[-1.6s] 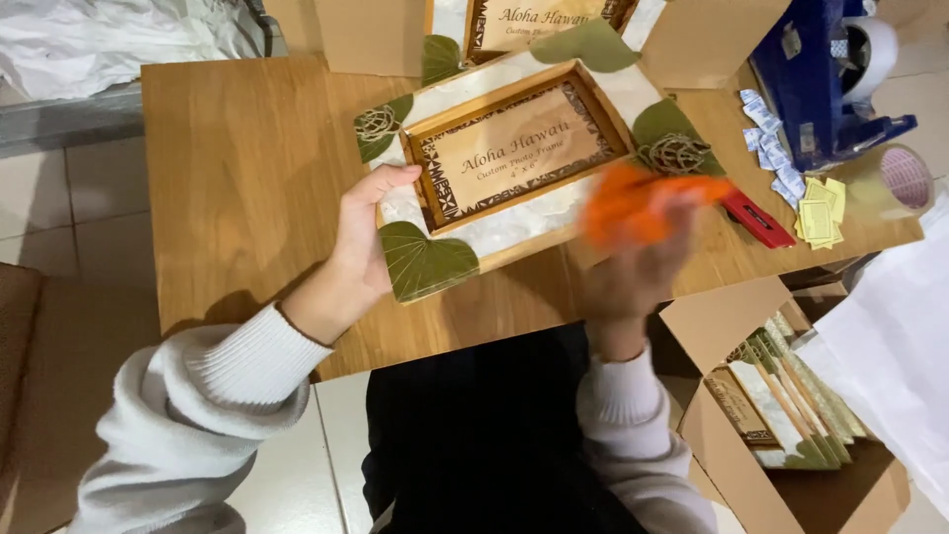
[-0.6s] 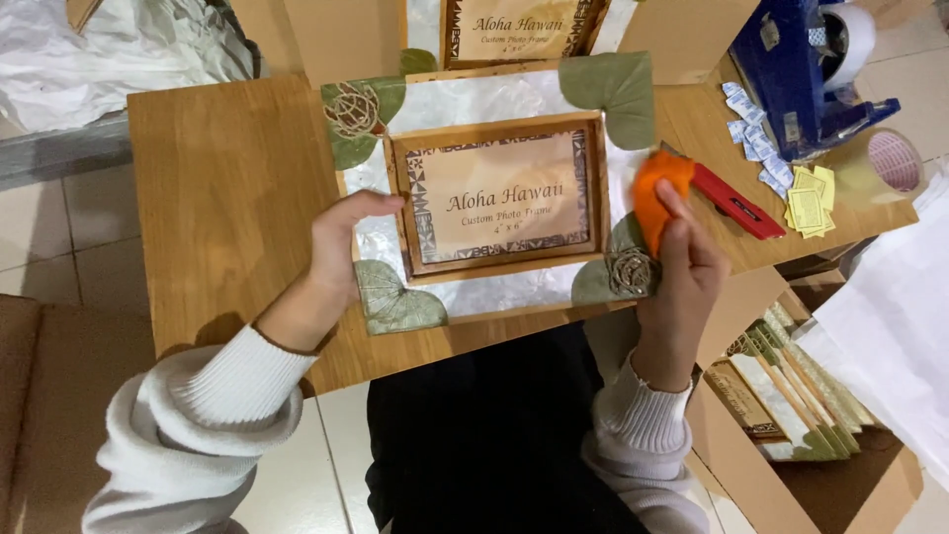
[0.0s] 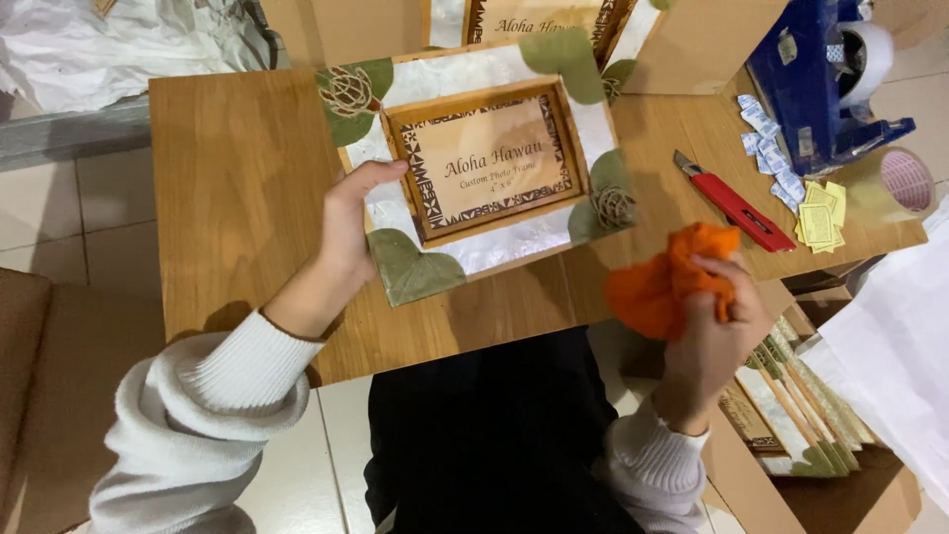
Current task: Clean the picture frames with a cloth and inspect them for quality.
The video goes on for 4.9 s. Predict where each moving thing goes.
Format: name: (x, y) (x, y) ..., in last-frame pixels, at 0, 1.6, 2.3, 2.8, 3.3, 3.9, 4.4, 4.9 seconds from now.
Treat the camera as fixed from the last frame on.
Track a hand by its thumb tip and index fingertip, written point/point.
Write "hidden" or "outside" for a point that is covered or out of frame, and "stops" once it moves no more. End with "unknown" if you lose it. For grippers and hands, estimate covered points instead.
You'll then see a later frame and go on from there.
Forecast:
leaf-decorated picture frame: (486, 163) (622, 217) (564, 194) (570, 187) (580, 175) (566, 169) (582, 218) (577, 216)
orange cloth: (670, 282) (458, 280) (553, 167) (624, 138) (707, 131) (578, 221) (734, 250) (744, 262)
left hand: (399, 166)/(377, 159) (478, 247)/(437, 237) (487, 241)/(454, 220) (484, 243)/(449, 225) (482, 238)/(454, 221) (472, 229)/(450, 214) (477, 255)/(450, 225) (472, 250)/(449, 224)
right hand: (683, 281)/(682, 259) (253, 187)/(224, 169) (538, 176)/(561, 170) (613, 162)/(613, 119) (781, 105)/(709, 96) (638, 167)/(619, 167) (770, 288)/(760, 250) (725, 228)/(757, 250)

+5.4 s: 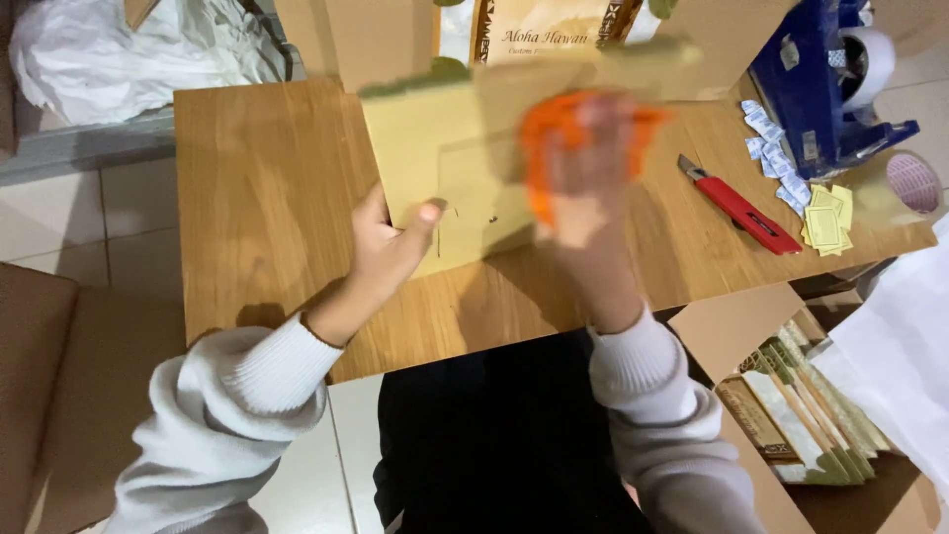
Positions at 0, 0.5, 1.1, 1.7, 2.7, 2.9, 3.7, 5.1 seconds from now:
leaf-decorated picture frame: (504, 156) (472, 138) (505, 169) (498, 147) (462, 145) (458, 145) (540, 221) (496, 218)
orange cloth: (578, 148) (513, 127) (639, 65) (456, 254) (473, 248) (446, 324) hidden (462, 198)
left hand: (430, 205)/(426, 198) (370, 163)/(374, 201) (404, 201)/(402, 226) (373, 183)/(412, 194) (386, 167)/(399, 158) (399, 156)/(397, 145) (460, 226)/(439, 146) (415, 159)/(423, 153)
right hand: (526, 232)/(559, 143) (522, 167)/(505, 118) (619, 150)/(634, 53) (472, 291)/(434, 264) (477, 278)/(452, 240) (434, 352)/(397, 355) (593, 252)/(586, 227) (444, 246)/(417, 204)

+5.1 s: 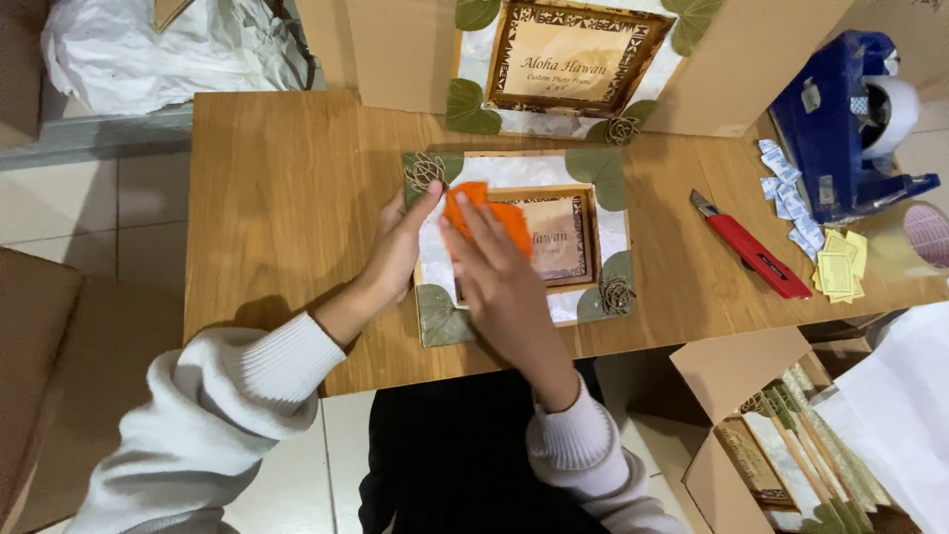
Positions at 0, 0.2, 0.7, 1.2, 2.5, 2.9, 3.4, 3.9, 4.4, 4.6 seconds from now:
leaf-decorated picture frame: (519, 242) (522, 242) (524, 254) (511, 266) (505, 270) (481, 273) (495, 274) (502, 275) (505, 266) (522, 246)
orange cloth: (486, 220) (541, 207) (539, 228) (560, 225) (508, 198) (486, 200) (485, 204) (485, 215) (536, 181) (573, 170)
left hand: (443, 179)/(450, 172) (451, 176)/(449, 163) (463, 197)/(417, 165) (455, 206)/(425, 155) (430, 213)/(417, 177) (405, 186)/(396, 173) (421, 188)/(415, 179) (438, 203)/(432, 185) (442, 189)/(437, 178) (448, 189)/(439, 181)
right hand: (464, 266)/(441, 222) (516, 246)/(505, 210) (528, 261)/(517, 236) (525, 197)/(510, 200) (496, 212)/(492, 192) (478, 212)/(473, 187) (487, 229)/(476, 198) (486, 236)/(473, 207) (523, 202)/(514, 176) (556, 179)/(555, 155)

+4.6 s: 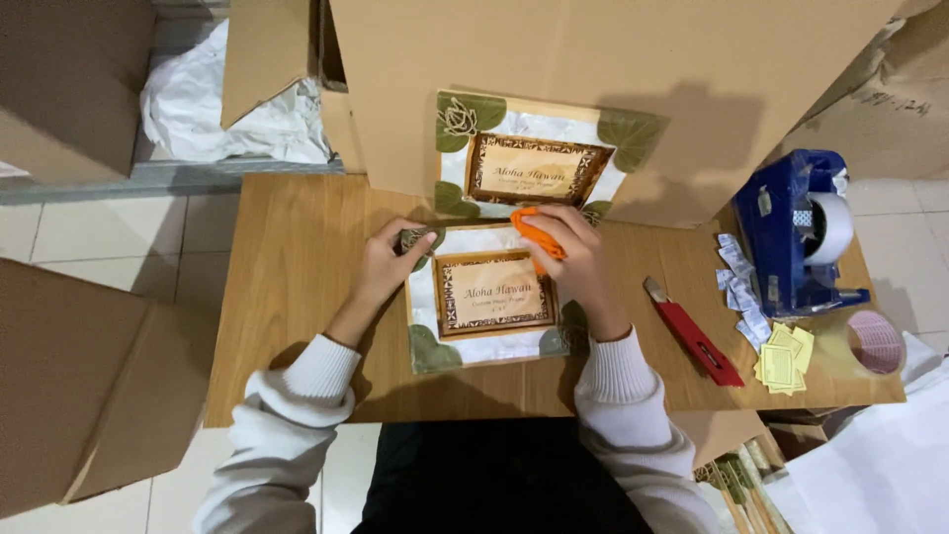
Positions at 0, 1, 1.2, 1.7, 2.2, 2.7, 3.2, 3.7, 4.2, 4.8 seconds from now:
leaf-decorated picture frame: (494, 294) (510, 301) stops
orange cloth: (537, 234) (491, 291) (540, 273) (469, 297) (533, 268) (468, 293) (530, 273) (510, 303) (499, 244) (560, 234)
left hand: (430, 236)/(424, 227) (447, 305)/(447, 265) (450, 306)/(452, 266) (449, 306)/(452, 268) (454, 304)/(458, 269) (454, 302)/(457, 266) (451, 301)/(456, 265) (451, 303)/(455, 268) (449, 303)/(440, 263) (450, 302)/(441, 262)
right hand: (522, 240)/(520, 220) (501, 327)/(471, 294) (542, 318)/(533, 276) (494, 333)/(458, 311) (547, 311)/(515, 277) (483, 321)/(459, 302) (553, 296)/(524, 284) (519, 347)/(494, 326) (478, 262)/(471, 236) (558, 266)/(537, 240)

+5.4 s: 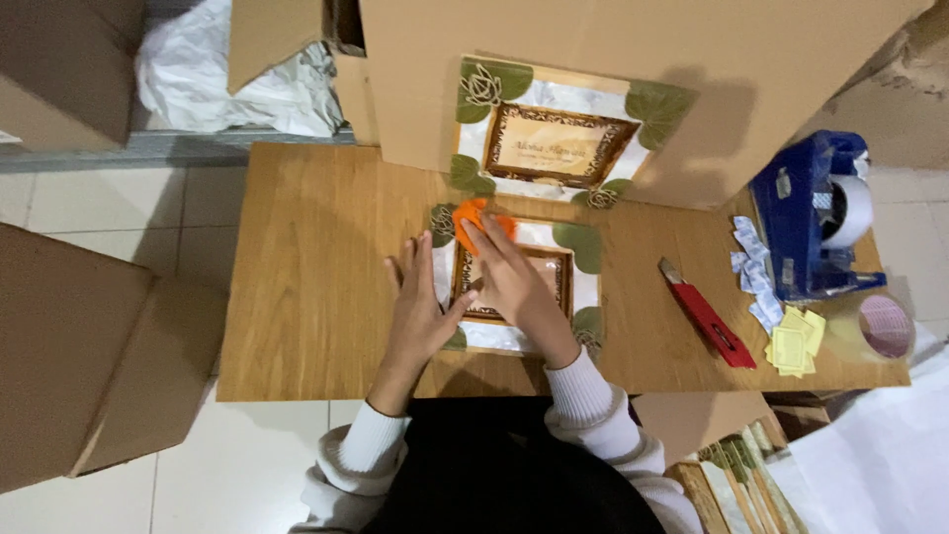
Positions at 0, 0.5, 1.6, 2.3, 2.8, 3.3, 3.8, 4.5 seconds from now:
leaf-decorated picture frame: (513, 285) (511, 285) (511, 286) (517, 289) (503, 209) (652, 166) (643, 154) (649, 160)
orange cloth: (480, 224) (462, 294) (603, 265) (655, 283) (656, 283) (665, 281) (663, 273) (661, 272)
left hand: (477, 293)/(428, 230) (423, 292)/(405, 233) (465, 284)/(440, 239) (463, 291)/(423, 241) (439, 238)/(387, 189) (593, 180)/(566, 139) (591, 168)/(556, 120) (581, 165)/(561, 127)
right hand: (485, 269)/(460, 219) (462, 341)/(426, 337) (601, 299)/(573, 273) (642, 323)/(625, 295) (640, 314)/(621, 286) (646, 310)/(627, 285) stops

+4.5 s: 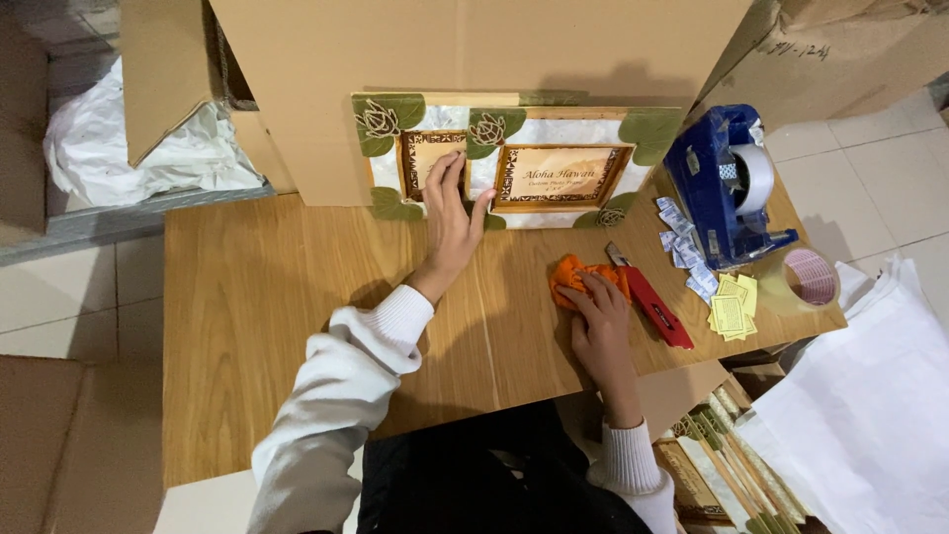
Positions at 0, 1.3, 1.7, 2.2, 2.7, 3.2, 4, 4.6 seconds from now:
orange cloth: (584, 280) (588, 283) (586, 283) (577, 282) (662, 280) stops
leaf-decorated picture frame: (692, 479) (692, 479) (692, 479) (692, 479) (692, 479) (714, 466) (771, 498) (744, 350)
left hand: (493, 191)/(466, 159) (497, 188)/(480, 162) (495, 192)/(483, 171) (502, 210)/(499, 194) (538, 346)/(547, 338) (633, 407)/(640, 407) (602, 410)/(613, 412) (591, 361)/(588, 314)
right hand: (585, 314)/(562, 290) (586, 313)/(563, 291) (586, 313)/(563, 285) (546, 319)/(554, 275) (809, 468)/(810, 453) (713, 475)/(757, 469) (766, 487)/(784, 507) (792, 422)/(802, 385)

